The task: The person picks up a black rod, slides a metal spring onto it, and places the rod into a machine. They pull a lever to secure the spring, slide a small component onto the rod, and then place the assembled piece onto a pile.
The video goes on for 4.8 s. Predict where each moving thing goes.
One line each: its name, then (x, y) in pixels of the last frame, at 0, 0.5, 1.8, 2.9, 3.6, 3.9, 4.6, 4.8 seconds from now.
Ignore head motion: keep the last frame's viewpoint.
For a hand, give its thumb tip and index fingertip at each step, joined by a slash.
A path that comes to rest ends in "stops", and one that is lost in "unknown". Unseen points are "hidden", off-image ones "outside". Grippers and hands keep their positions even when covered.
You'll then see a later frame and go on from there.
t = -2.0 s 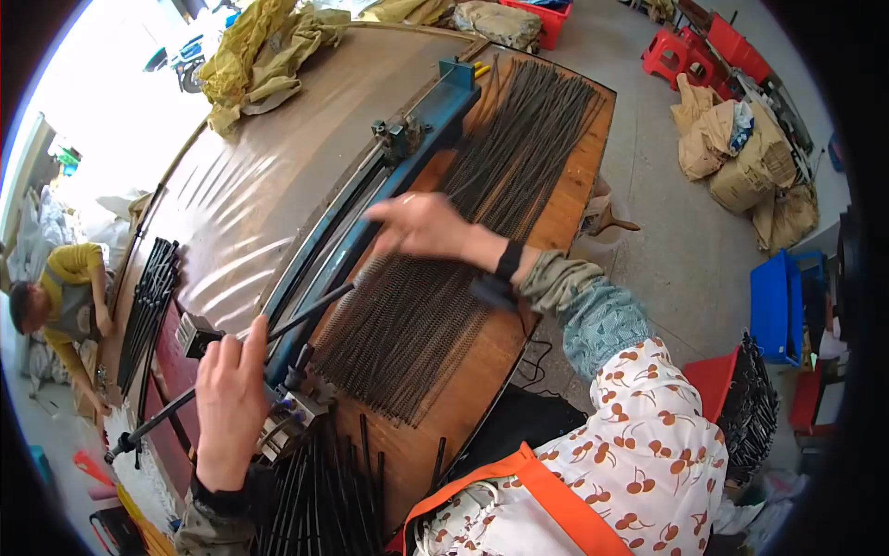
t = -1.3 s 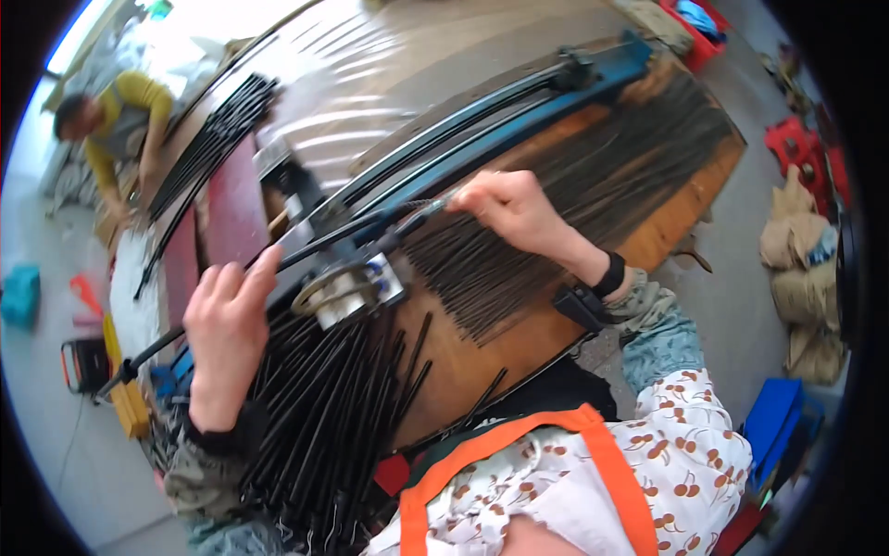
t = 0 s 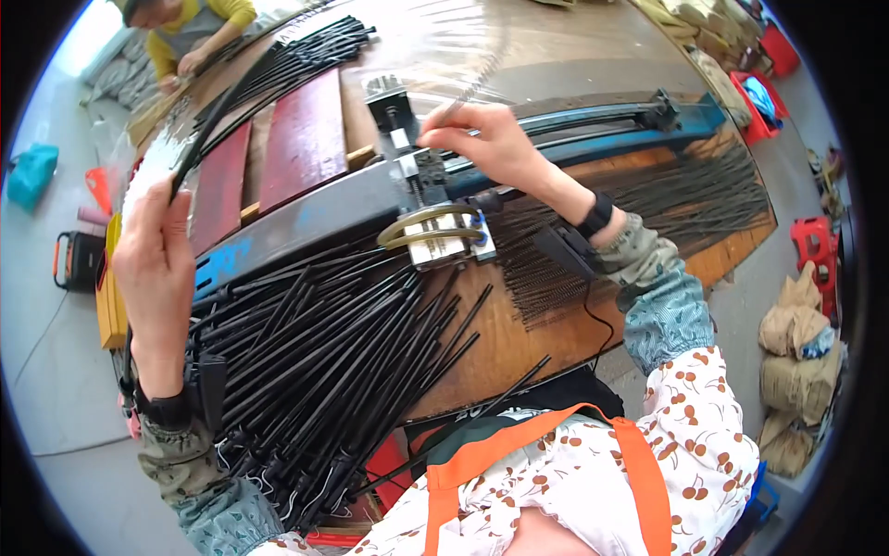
black rod: (163, 220) (176, 271) (289, 206) (255, 173) hidden hidden hidden hidden
black rod: hidden hidden hidden hidden (388, 421) (399, 414) (501, 140) (516, 144)
long metal spring: (465, 14) (317, 74) (498, 143) hidden hidden hidden hidden hidden
long metal spring: hidden hidden hidden hidden hidden (597, 246) (660, 184) (659, 169)
left hand: (176, 196)/(169, 174) (194, 249)/(186, 229) (381, 175)/(366, 177) (290, 164)/(291, 150) (458, 337)/(455, 332) (476, 354)/(472, 331) (519, 158)/(551, 133) (528, 157)/(564, 135)
right hand: (429, 138)/(423, 134) (394, 143)/(399, 140) (595, 148)/(585, 122) (554, 325)/(541, 313) (524, 240)/(529, 248) (537, 253)/(539, 267) (662, 181)/(673, 162) (666, 166)/(673, 145)

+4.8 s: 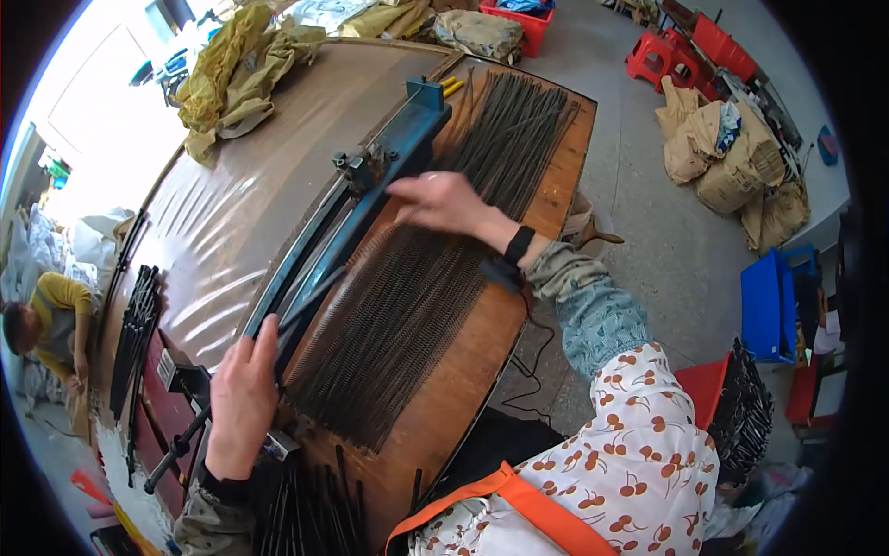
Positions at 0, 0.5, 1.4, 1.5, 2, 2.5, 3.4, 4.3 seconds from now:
black rod: (243, 368) (216, 417) outside outside (182, 497) (194, 480) (196, 462) hidden
long metal spring: (396, 225) (378, 299) (104, 369) (107, 374) (245, 339) (260, 321) hidden hidden
left hand: (263, 363)/(269, 321) (237, 408)/(242, 374) (167, 552)/(152, 541) (171, 550)/(156, 539) (199, 465)/(190, 452) (220, 431)/(215, 439) (213, 427)/(211, 437) (370, 486)/(365, 492)
right hand: (401, 214)/(391, 188) (321, 345)/(300, 330) (203, 422)/(201, 414) (201, 432)/(201, 423) (313, 219)/(309, 213) (332, 209)/(333, 201) (301, 368)/(289, 368) (346, 419)/(341, 419)

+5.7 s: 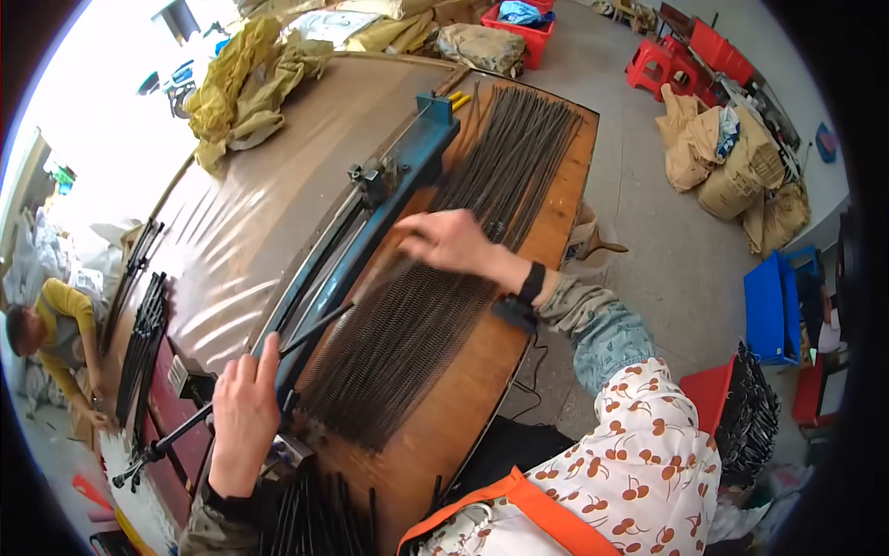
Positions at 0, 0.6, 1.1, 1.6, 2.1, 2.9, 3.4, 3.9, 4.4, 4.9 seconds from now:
black rod: (236, 389) (215, 435) (136, 512) outside (184, 520) (199, 477) (202, 481) (172, 467) hidden hidden
black rod: hidden hidden hidden hidden hidden hidden hidden hidden (238, 511) (210, 501)
long metal spring: (403, 253) (373, 306) (195, 320) (113, 371) (229, 373) (253, 350) hidden hidden hidden hidden
left hand: (263, 375)/(270, 334) (251, 411)/(253, 386) (133, 500)/(124, 491) (177, 554)/(162, 543) (196, 504)/(183, 491) (223, 428)/(220, 436) (221, 433)/(220, 441) (188, 442)/(185, 444) (276, 472)/(273, 475) (264, 475)/(267, 457)
right hand: (402, 246)/(396, 223) (327, 359)/(305, 342) (304, 307)/(296, 300) (209, 423)/(210, 414) (306, 252)/(302, 251) (329, 248)/(311, 242) (317, 383)/(297, 377) (366, 409)/(323, 383) (349, 390)/(339, 387) (347, 421)/(351, 411)

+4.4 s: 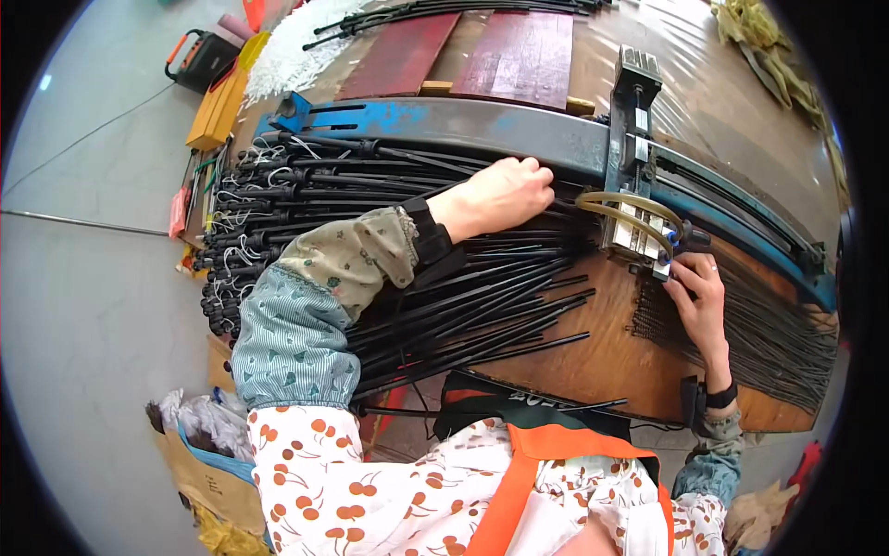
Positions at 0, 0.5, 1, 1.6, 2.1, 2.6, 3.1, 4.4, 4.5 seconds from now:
black rod: (438, 161) (447, 123) (523, 255) (685, 175) (655, 153) (588, 130) (402, 19) (463, 102) (459, 101)
long metal spring: hidden hidden (737, 348) (757, 312) (770, 293) (760, 282) (712, 0) (716, 179) (717, 178)
left hand: (535, 203)/(529, 200) (539, 194)/(564, 192) (541, 275)/(577, 260) (670, 197)/(700, 198) (686, 202)/(721, 203) (626, 176)/(676, 179) (424, 23)/outside (599, 136)/(576, 129) (597, 136)/(575, 129)
right hand: (676, 281)/(677, 270) (652, 290)/(656, 288) (646, 293)/(645, 292) (743, 285)/(763, 267) (752, 258)/(772, 237) (728, 248)/(747, 223) (641, 122)/(638, 115) (786, 227)/(789, 228) (787, 229)/(790, 229)

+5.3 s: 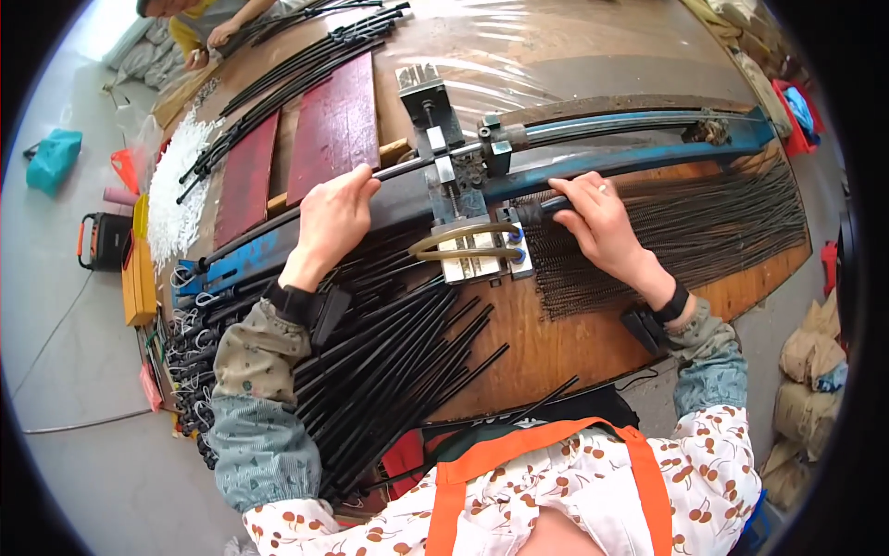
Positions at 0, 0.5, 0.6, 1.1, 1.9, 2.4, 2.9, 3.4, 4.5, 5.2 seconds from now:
black rod: (313, 206) (307, 208) (308, 207) (317, 204) (316, 206) (274, 185) hidden hidden hidden hidden
black rod: hidden hidden hidden hidden hidden hidden (342, 335) (404, 344) (510, 141) (403, 200)
long metal spring: hidden hidden hidden hidden hidden hidden hidden (682, 280) (702, 193) (636, 200)
left hand: (377, 184)/(362, 191) (378, 182)/(360, 189) (378, 182)/(361, 189) (403, 176)/(383, 183) (405, 176)/(386, 184) (328, 189)/(327, 183) (424, 318)/(428, 303) (486, 328)/(482, 316) (538, 163)/(555, 152) (422, 196)/(447, 165)
right hand: (563, 214)/(556, 185) (558, 205)/(554, 176) (556, 201)/(552, 171) (601, 203)/(594, 175) (558, 218)/(552, 206) (553, 247)/(548, 225) (552, 268)/(547, 253) (557, 308)/(547, 283) (678, 178)/(690, 154) (598, 185)/(604, 152)

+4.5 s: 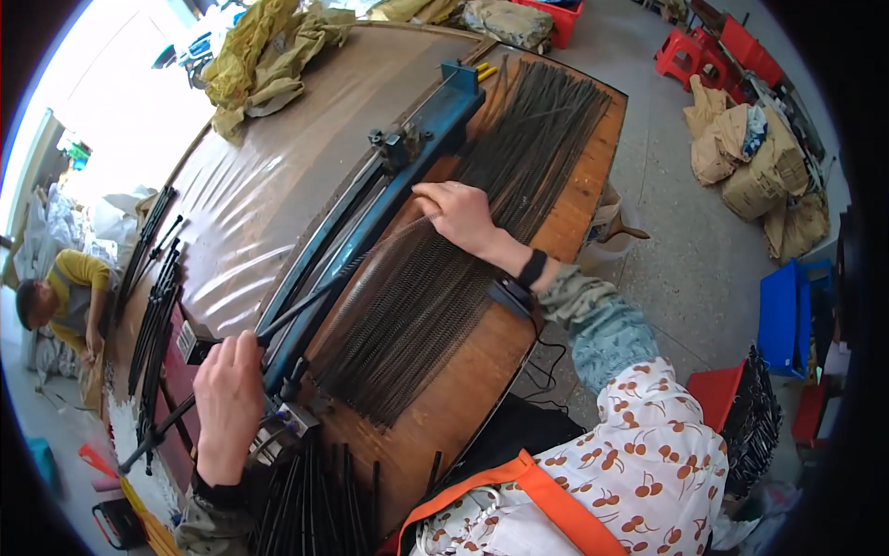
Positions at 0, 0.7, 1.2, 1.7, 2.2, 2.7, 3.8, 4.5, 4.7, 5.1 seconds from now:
black rod: (229, 368) (214, 440) (153, 513) (178, 521) (202, 462) (201, 454) (178, 444) hidden hidden hidden
black rod: hidden hidden hidden hidden hidden hidden hidden (302, 525) (297, 516) (283, 502)
long metal spring: (424, 220) (329, 325) (133, 279) (176, 333) (281, 297) (270, 321) hidden hidden hidden hidden
long metal spring: hidden hidden hidden hidden hidden hidden hidden hidden (415, 336) (442, 334)
left hand: (260, 359)/(261, 345) (224, 429)/(215, 407) (152, 502)/(143, 496) (180, 502)/(170, 494) (229, 401)/(226, 408) (226, 402)/(226, 412) (218, 437)/(215, 435) (336, 467)/(326, 473) (341, 458)/(329, 465) (330, 454)/(318, 436)
right hand: (392, 234)/(384, 203) (300, 340)/(280, 320) (217, 389)/(218, 383) (251, 314)/(245, 316) (364, 180)/(363, 174) (341, 296)/(322, 289) (361, 369)/(337, 365) (359, 421)/(352, 410) (364, 428)/(351, 414) (352, 431)/(320, 412)

